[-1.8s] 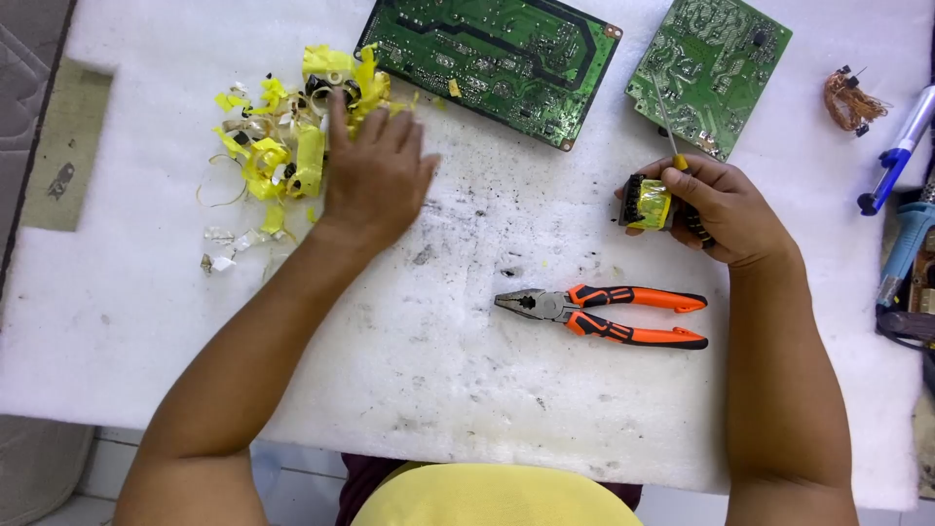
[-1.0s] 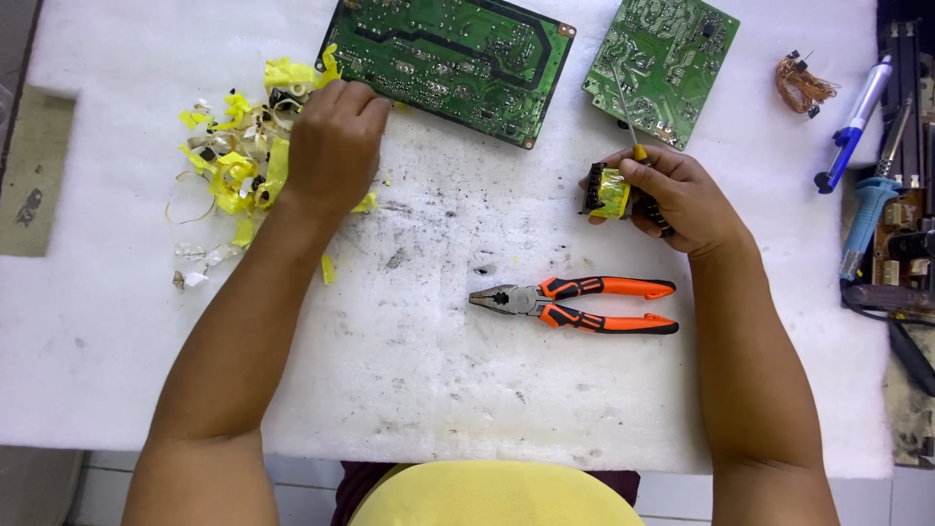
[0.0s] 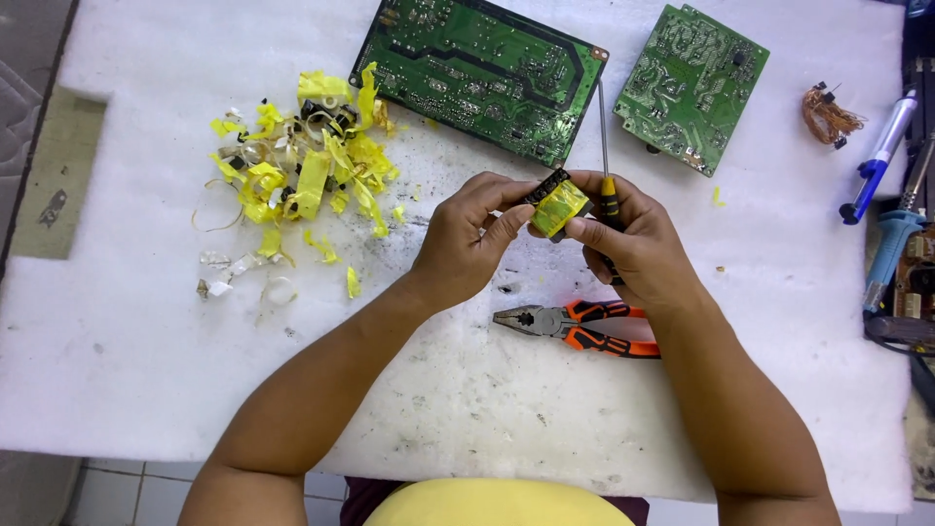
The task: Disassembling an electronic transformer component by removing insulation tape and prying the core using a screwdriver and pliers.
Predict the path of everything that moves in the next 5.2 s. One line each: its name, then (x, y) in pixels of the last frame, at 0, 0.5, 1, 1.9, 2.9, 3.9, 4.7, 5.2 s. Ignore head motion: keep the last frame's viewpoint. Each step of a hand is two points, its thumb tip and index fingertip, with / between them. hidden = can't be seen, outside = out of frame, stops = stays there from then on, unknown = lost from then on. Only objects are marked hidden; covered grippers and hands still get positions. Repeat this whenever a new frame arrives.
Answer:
small black transformer: (557, 205) (549, 209) (552, 200) (519, 177) (502, 207) stops
black and yellow screwdriver: (608, 190) (604, 198) (594, 197) (568, 276) (546, 285) (558, 291) stops
long strip of yellow insulation tape: (560, 209) (552, 214) (560, 204) (530, 169) (510, 210) (519, 215) stops
left hand: (525, 206)/(535, 184) (561, 249)/(543, 168) (544, 225)/(540, 177) (479, 157)/(509, 147) (483, 176)/(501, 169) (496, 192)/(503, 180) (492, 195)/(495, 183) (494, 196)/(496, 182)
right hand: (570, 229)/(572, 184) (565, 230)/(565, 188) (626, 178)/(557, 194) (564, 243)/(543, 185) (546, 268)/(533, 205) (549, 268)/(532, 205) (550, 256)/(528, 210) (544, 260)/(528, 208)

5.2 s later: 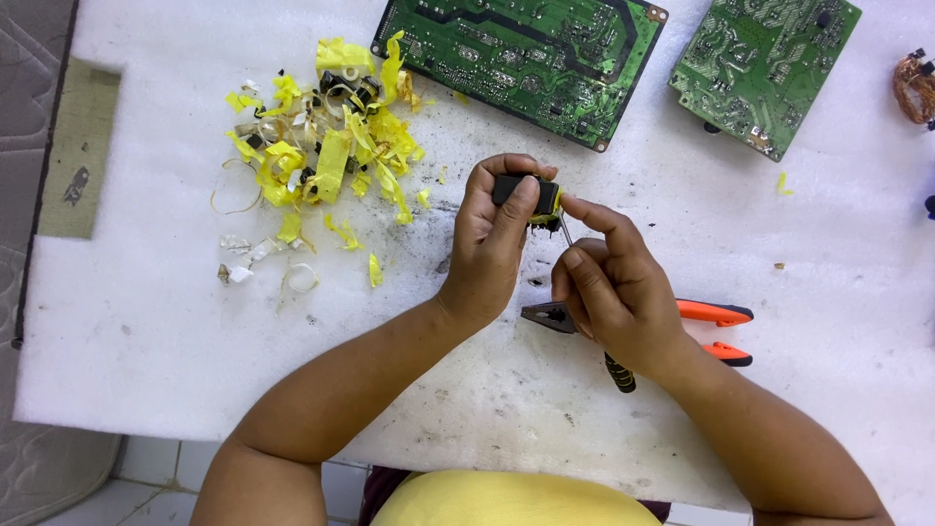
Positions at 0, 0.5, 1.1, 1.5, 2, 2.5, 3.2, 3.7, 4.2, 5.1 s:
small black transformer: (527, 199) (530, 200) (528, 194) (522, 196) (531, 190) (549, 194) (563, 197) (552, 208) (552, 204) (542, 206)
black and yellow screwdriver: (589, 289) (602, 294) (595, 299) (599, 303) (626, 295) (611, 294) (629, 287) (658, 282) (664, 276) (704, 265)
long strip of yellow insulation tape: (554, 206) (561, 201) (554, 196) (555, 196) (560, 195) (571, 205) (584, 203) (590, 199) (592, 191) (621, 178)
left hand: (525, 186)/(528, 169) (524, 186)/(528, 172) (521, 179)/(525, 163) (562, 209)/(521, 169) (551, 199)/(537, 155) (554, 199)/(561, 144) (565, 207)/(566, 149) (537, 193)/(573, 150) (568, 219)/(580, 164) (560, 227)/(558, 184)
right hand: (579, 257)/(563, 199) (593, 239)/(570, 194) (581, 246)/(568, 186) (586, 248)/(564, 207) (602, 235)/(573, 196) (592, 251)/(576, 183) (617, 241)/(599, 200) (645, 232)/(628, 190) (646, 223)/(631, 174) (689, 202)/(686, 152)

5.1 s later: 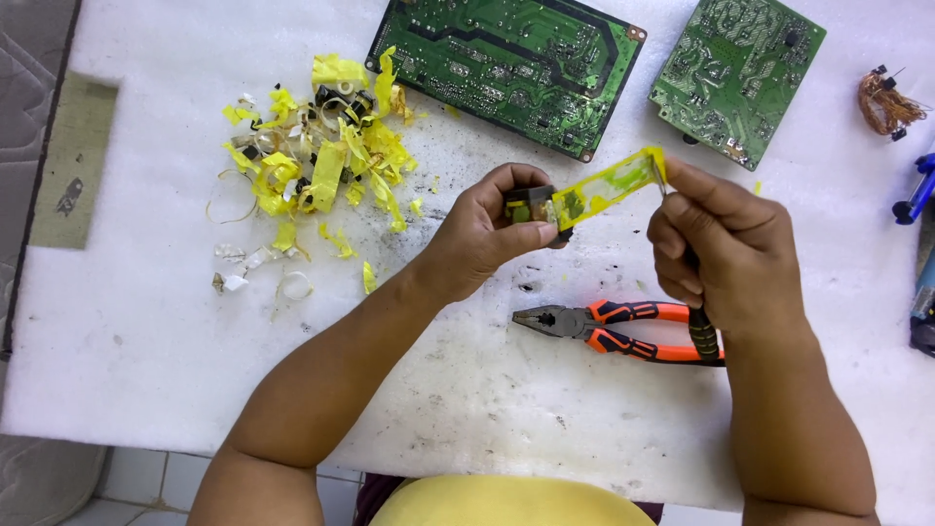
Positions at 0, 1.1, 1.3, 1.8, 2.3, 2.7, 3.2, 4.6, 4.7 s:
small black transformer: (533, 212) (509, 172) (499, 166) (541, 208) (545, 239) (462, 183) (509, 174) (502, 184) (503, 184)
black and yellow screwdriver: (687, 264) (720, 241) (717, 235) (650, 223) (667, 270) (667, 270) (667, 270) (654, 261) (647, 263)
long strip of yellow insulation tape: (608, 186) (633, 146) (617, 147) (591, 181) (565, 271) (585, 294) (555, 254) (588, 207) (567, 220)
left hand: (550, 232)/(548, 191) (507, 173)/(509, 140) (492, 166)/(501, 127) (562, 223)/(559, 170) (535, 204)/(555, 188) (442, 108)/(485, 140) (490, 170)/(518, 137) (476, 133)/(548, 158) (479, 132)/(550, 164)
right hand: (671, 207)/(667, 160) (722, 168)/(722, 117) (708, 168)/(699, 120) (585, 258)/(612, 166) (556, 261)/(554, 234) (581, 279)/(556, 235) (640, 199)/(635, 170) (630, 250)/(610, 208) (629, 275)/(588, 206)

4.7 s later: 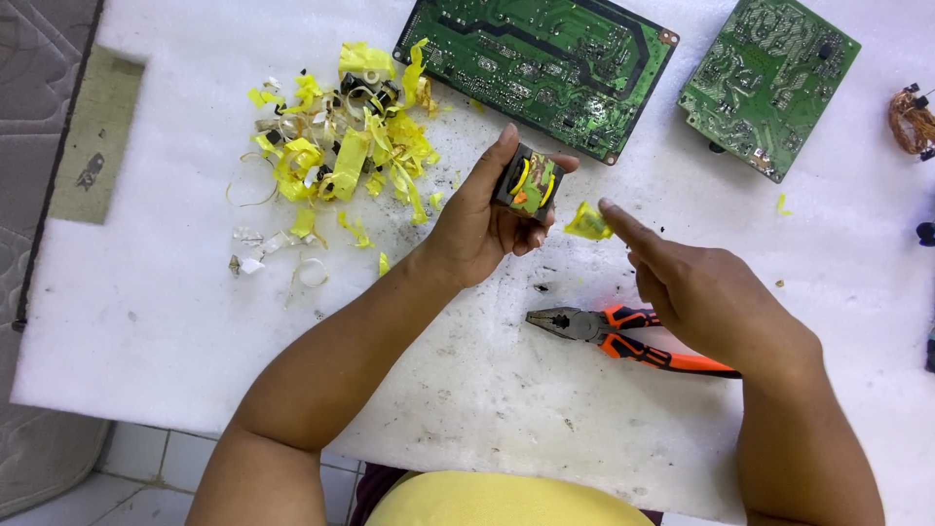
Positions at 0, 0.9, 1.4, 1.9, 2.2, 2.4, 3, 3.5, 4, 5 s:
small black transformer: (529, 183) (547, 174) (563, 187) (561, 201) (562, 199) (566, 197) (564, 195) (569, 196) (566, 198) (574, 205)
black and yellow screwdriver: (675, 270) (641, 285) (634, 273) (632, 277) (635, 276) (635, 277) (637, 278) (641, 279) (635, 279) (659, 279)
long strip of yellow insulation tape: (589, 222) (589, 175) stops
left hand: (509, 129)/(577, 165) (525, 154)/(568, 170) (539, 164)/(596, 189) (547, 182)/(573, 187) (553, 186)/(576, 180) (559, 196)/(565, 177) (548, 192)/(563, 165) (565, 207)/(574, 144) (568, 213)/(568, 149) (549, 188)/(588, 191)
right hand: (647, 282)/(610, 210) (609, 276)/(592, 198) (621, 257)/(599, 218) (609, 264)/(603, 203) (610, 265)/(602, 206) (611, 263)/(605, 209) (612, 257)/(605, 191) (616, 264)/(607, 209) (613, 256)/(600, 212) (622, 256)/(613, 190)

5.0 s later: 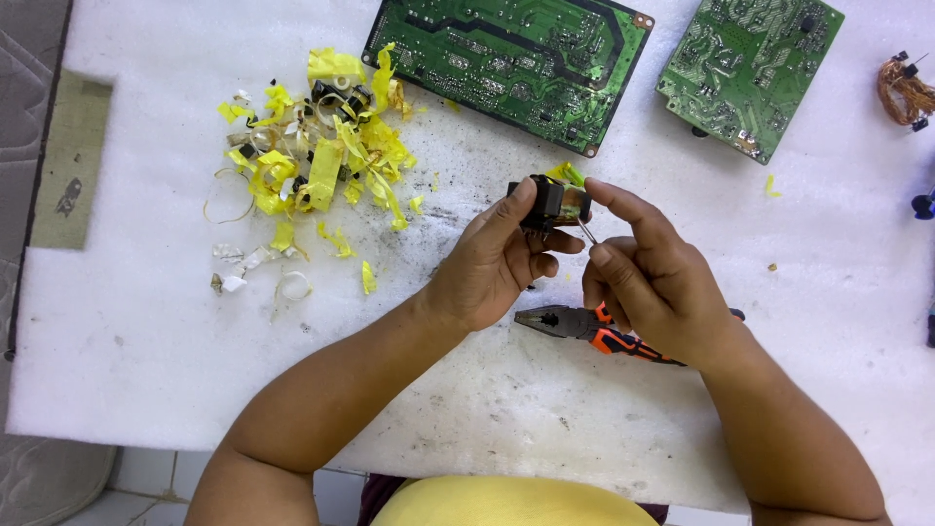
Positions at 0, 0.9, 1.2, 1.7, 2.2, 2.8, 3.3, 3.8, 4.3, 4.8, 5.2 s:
black and yellow screwdriver: (627, 283) (626, 276) (625, 276) (626, 277) (629, 278) (624, 276) (609, 295) (617, 295) (627, 291) (597, 292) (616, 277)
left hand: (525, 188)/(567, 188) (534, 204)/(551, 176) (529, 199)/(549, 180) (527, 196)/(552, 182) (544, 209)/(556, 172) (569, 231)/(535, 159) (549, 223)/(566, 171) (539, 226)/(550, 167) (548, 226)/(543, 162) (539, 224)/(541, 161) (542, 221)/(545, 157)
right hand: (603, 254)/(591, 186) (596, 252)/(578, 197) (597, 248)/(571, 196) (596, 251)/(576, 192) (606, 252)/(581, 202) (609, 246)/(586, 187) (590, 259)/(558, 199) (595, 253)/(560, 204) (607, 231)/(574, 196) (582, 269)/(563, 202) (599, 247)/(577, 191)

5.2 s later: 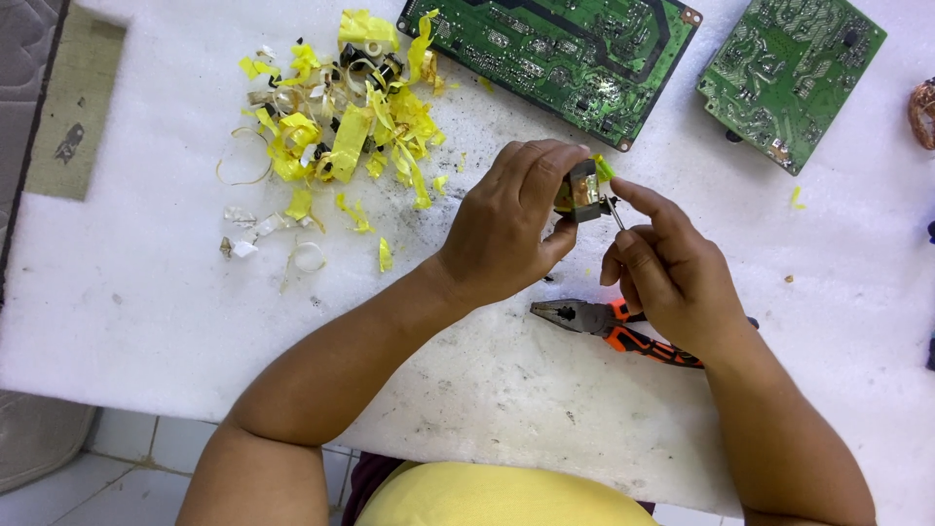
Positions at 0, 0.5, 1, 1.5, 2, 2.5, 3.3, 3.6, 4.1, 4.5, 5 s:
small black transformer: (580, 191) (586, 202) (584, 203) (580, 209) (585, 222) (582, 225) (576, 217) (578, 208) (575, 194) (573, 194) (580, 204)
black and yellow screwdriver: (646, 275) (645, 282) (660, 278) (658, 276) (678, 282) (698, 258) (668, 259) (673, 254) (670, 269) (674, 273) (664, 274)
left hand: (571, 212)/(590, 145) (571, 221)/(590, 158) (570, 224)/(600, 159) (577, 228)/(608, 163) (554, 255)/(612, 161) (578, 250)/(607, 182) (572, 242)/(602, 177) (573, 238)/(592, 171) (573, 183)/(599, 155) (565, 169)/(600, 157) (579, 186)/(608, 164)
right hand: (631, 243)/(615, 184) (621, 252)/(608, 186) (630, 249)/(608, 204) (627, 242)/(611, 205) (637, 263)/(604, 215) (643, 246)/(629, 234) (621, 239)/(611, 231) (627, 229)/(615, 221) (636, 249)/(621, 202) (655, 243)/(632, 203) (643, 246)/(612, 194)

